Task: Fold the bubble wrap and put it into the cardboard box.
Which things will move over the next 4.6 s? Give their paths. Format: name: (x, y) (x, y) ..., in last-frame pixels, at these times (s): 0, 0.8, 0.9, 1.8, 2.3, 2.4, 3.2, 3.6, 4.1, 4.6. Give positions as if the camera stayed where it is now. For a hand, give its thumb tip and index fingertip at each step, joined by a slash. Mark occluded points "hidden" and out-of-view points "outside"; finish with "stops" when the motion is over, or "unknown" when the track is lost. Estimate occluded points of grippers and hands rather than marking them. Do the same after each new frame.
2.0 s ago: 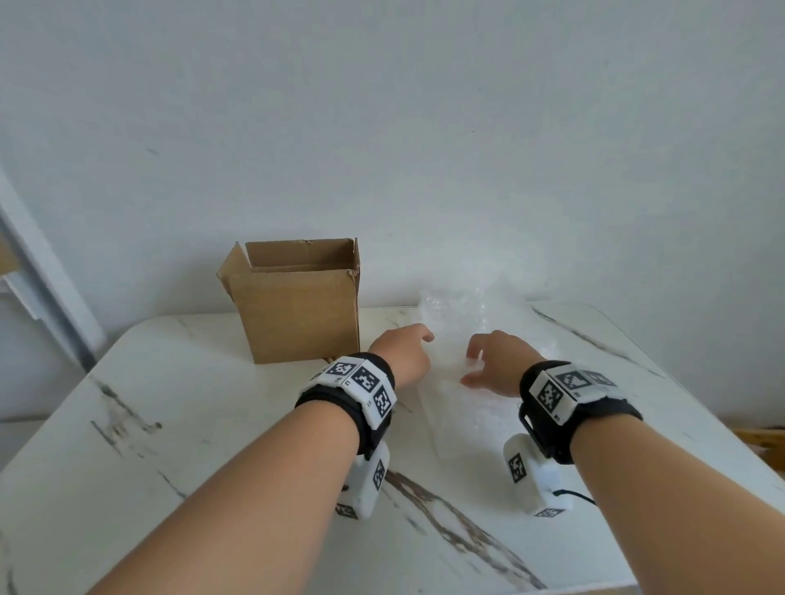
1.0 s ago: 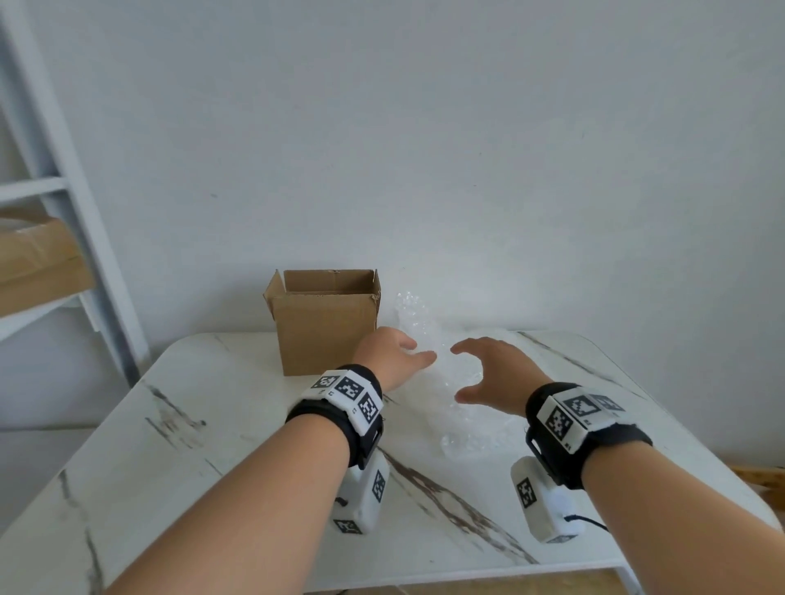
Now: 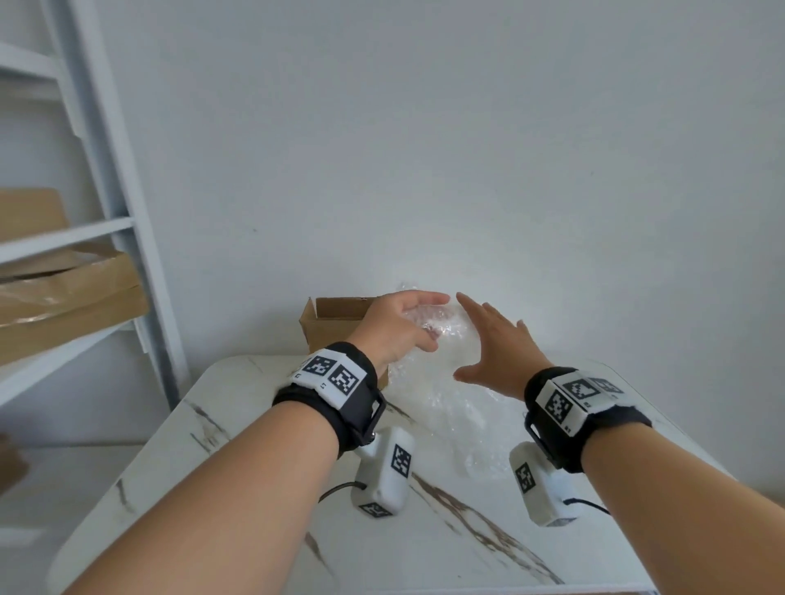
open cardboard box: (334, 326) (334, 326) (334, 326) (370, 375) (380, 406) (380, 406) (373, 411) (369, 380) (370, 408) (390, 378)
clear bubble wrap sheet: (432, 353) (406, 313) (411, 308) (425, 293) (395, 292) (388, 297) (396, 338) (407, 339) (376, 357) (346, 399)
left hand: (433, 349)/(448, 301) (407, 307)/(395, 299) (398, 303)/(396, 294) (367, 363)/(373, 349) (385, 298)/(384, 298) (387, 297)/(386, 298) (345, 361)/(335, 353) (345, 335)/(338, 340) (348, 353)/(330, 372) (368, 345)/(348, 368)
right hand: (451, 368)/(458, 295) (417, 312)/(420, 316) (401, 328)/(407, 307) (459, 293)/(477, 299) (416, 292)/(410, 279) (415, 293)/(404, 294) (409, 337)/(432, 340) (433, 344)/(455, 342) (404, 361)/(425, 362) (350, 398)/(365, 392)

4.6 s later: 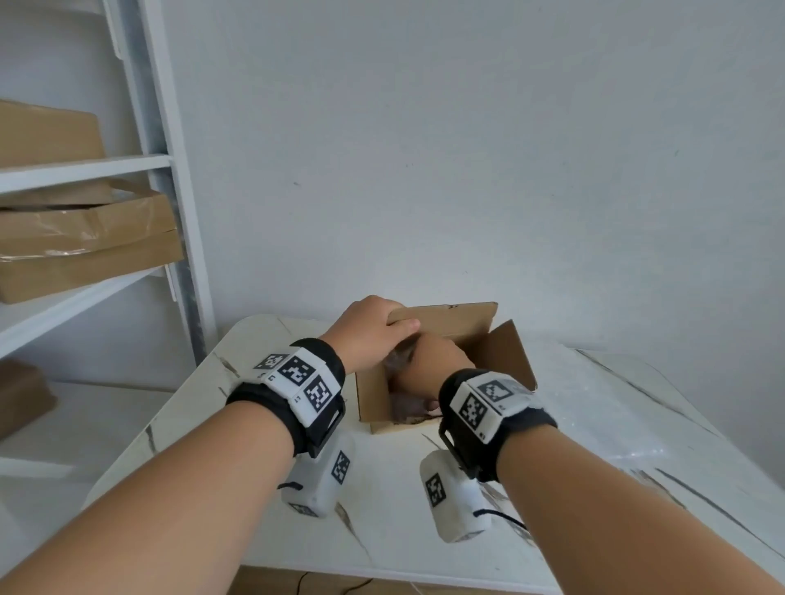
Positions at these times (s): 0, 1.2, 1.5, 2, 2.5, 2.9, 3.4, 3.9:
open cardboard box: (442, 356) (426, 357) (433, 360) (431, 353) (426, 366) (424, 355) (416, 362) (433, 366)
white mug: hidden hidden hidden (448, 372) (426, 368) (426, 370) (413, 359) hidden
left hand: (416, 318)/(392, 340) (420, 317)/(393, 332) (420, 315)/(393, 332) (420, 316)/(395, 330) (412, 314)/(386, 328) (406, 314)/(381, 330) (390, 312)/(373, 327) (374, 282)/(388, 276)
right hand: (390, 372)/(403, 367) (414, 373)/(417, 390) (415, 403)/(413, 419) (466, 349)/(471, 364) (449, 351)/(439, 356) (452, 364)/(446, 362) (443, 350)/(446, 356) (472, 292)/(455, 300)

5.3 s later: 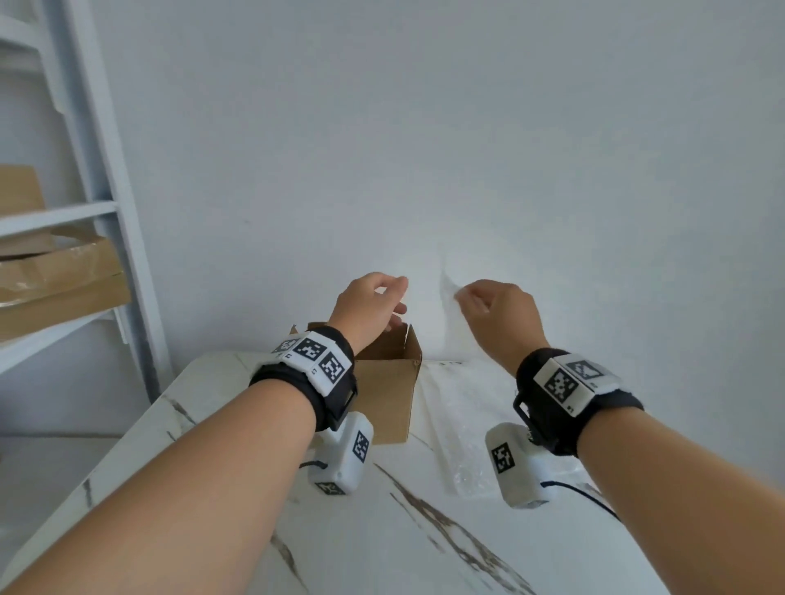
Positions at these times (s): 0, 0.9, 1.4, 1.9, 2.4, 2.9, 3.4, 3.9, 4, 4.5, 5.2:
open cardboard box: (383, 386) (383, 386) (383, 386) (383, 386) (383, 386) (383, 386) (383, 386) (383, 386) (345, 388) (347, 403) (334, 404)
clear bubble wrap sheet: (446, 307) (374, 359) (370, 346) (398, 295) (392, 313) (384, 314) (383, 312) (393, 289) (390, 293) (379, 345) (348, 383)
left hand: (404, 276)/(403, 284) (385, 322)/(384, 278) (384, 311)/(363, 308) (394, 304)/(371, 282) (353, 296)/(368, 296) (354, 295)/(356, 270) (384, 265)/(384, 297) (324, 315)/(340, 312) (326, 341)/(335, 332) (332, 402)/(335, 351) (318, 419)/(334, 350)
right hand: (465, 293)/(456, 304) (418, 353)/(419, 290) (376, 364)/(391, 298) (409, 269)/(406, 277) (434, 309)/(411, 301) (408, 318)/(400, 292) (391, 314)/(398, 294) (401, 283)/(411, 288) (397, 287)/(408, 292) (401, 335)/(394, 336) (396, 400)/(381, 384)

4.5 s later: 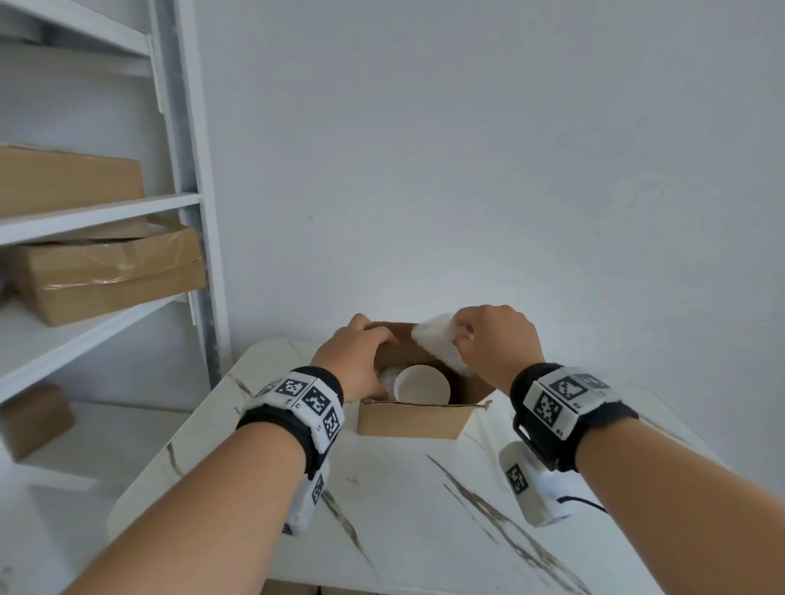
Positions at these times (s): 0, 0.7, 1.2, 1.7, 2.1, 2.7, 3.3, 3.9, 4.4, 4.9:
open cardboard box: (420, 390) (404, 392) (400, 394) (406, 399) (405, 392) (396, 386) (399, 386) (394, 377) (390, 364) (388, 368)
clear bubble wrap sheet: (442, 340) (408, 375) (406, 378) (409, 380) (409, 378) (400, 376) (402, 376) (395, 372) stops
left hand: (393, 391)/(395, 344) (381, 406)/(398, 342) (379, 400)/(399, 344) (377, 403)/(398, 346) (378, 390)/(402, 339) (372, 384)/(402, 334) (383, 385)/(400, 335) (379, 374)/(402, 327) (377, 369)/(402, 322) (377, 371)/(402, 319)
right hand: (464, 331)/(455, 332) (455, 394)/(443, 377) (431, 380)/(420, 361) (443, 388)/(422, 363) (435, 392)/(421, 367) (422, 363)/(422, 371) (427, 374)/(404, 356) (410, 367)/(395, 359) (409, 374)/(401, 367) (418, 363)/(404, 366)

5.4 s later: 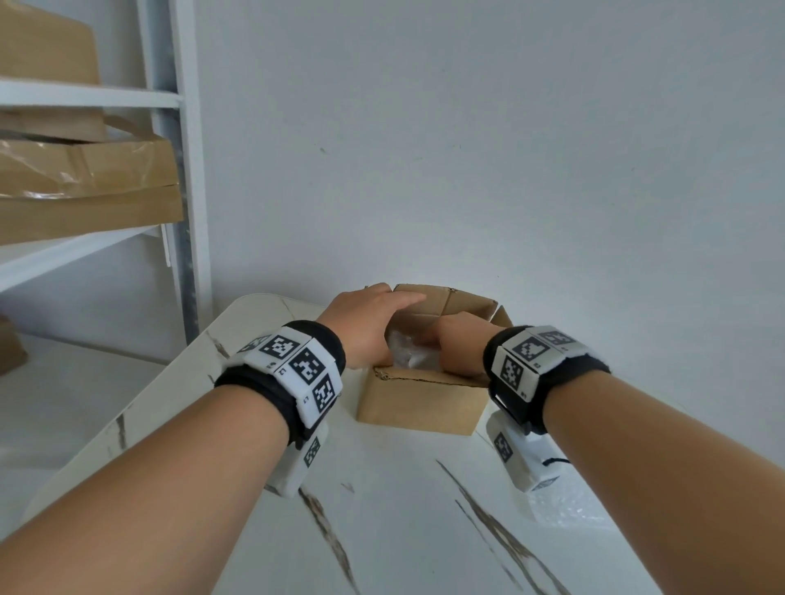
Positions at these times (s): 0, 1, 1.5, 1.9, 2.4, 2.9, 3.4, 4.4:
open cardboard box: (427, 371) (447, 368) (454, 375) (448, 379) (434, 365) (490, 391) (480, 388) (479, 396)
clear bubble wrap sheet: (413, 351) (395, 371) (402, 371) (406, 368) (425, 343) hidden hidden hidden
clear bubble wrap sheet: (569, 491) (569, 491) (569, 491) (569, 491) (569, 491) (569, 491) (569, 491) (585, 440)
left hand: (388, 351)/(425, 289) (398, 324)/(378, 323) (396, 318)/(378, 328) (393, 317)/(377, 326) (384, 293)/(387, 281) (478, 309)/(491, 307) (470, 310)/(471, 327) (479, 319)/(488, 324)
right hand: (425, 354)/(422, 347) (405, 371)/(399, 360) (430, 370)/(431, 369) (437, 367)/(417, 354) (485, 322)/(453, 328) (573, 394)/(557, 392) (530, 429)/(538, 415) (588, 431)/(584, 443)

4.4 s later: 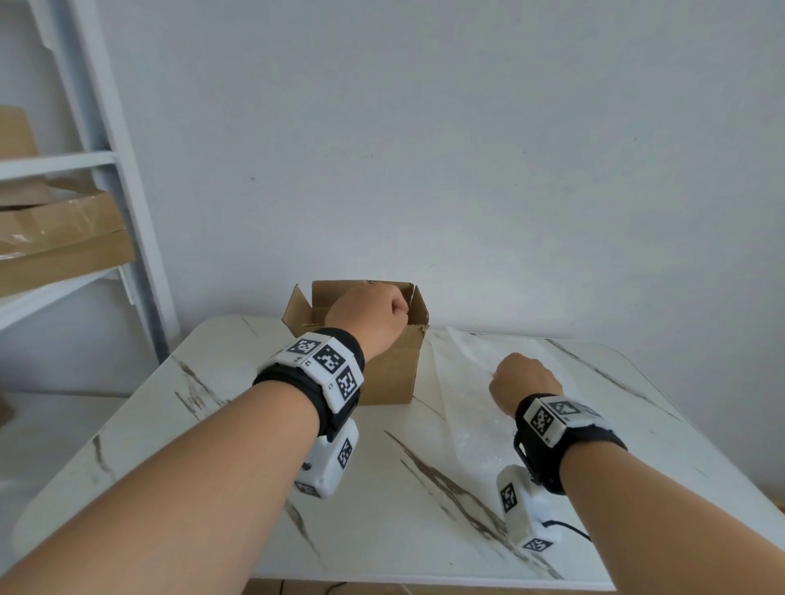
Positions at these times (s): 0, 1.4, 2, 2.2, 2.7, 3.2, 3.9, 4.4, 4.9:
clear bubble wrap sheet: (481, 383) (460, 228) (427, 283) (430, 268) (425, 195) (428, 199) (410, 260) (397, 270) (386, 259)
left hand: (395, 302)/(408, 305) (404, 251)/(373, 183) (375, 281)/(373, 232) (374, 255)/(361, 240) (408, 211)/(399, 209) (380, 232)/(396, 228) (379, 242)/(378, 236) (389, 238)/(394, 226) (391, 268)/(402, 236)
right hand: (512, 383)/(507, 393) (516, 244)/(508, 235) (489, 290)/(482, 254) (486, 264)/(486, 249) (464, 179)/(499, 150) (463, 248)/(438, 230) (437, 271)/(444, 245) (410, 275)/(401, 257) (398, 253)/(403, 261)

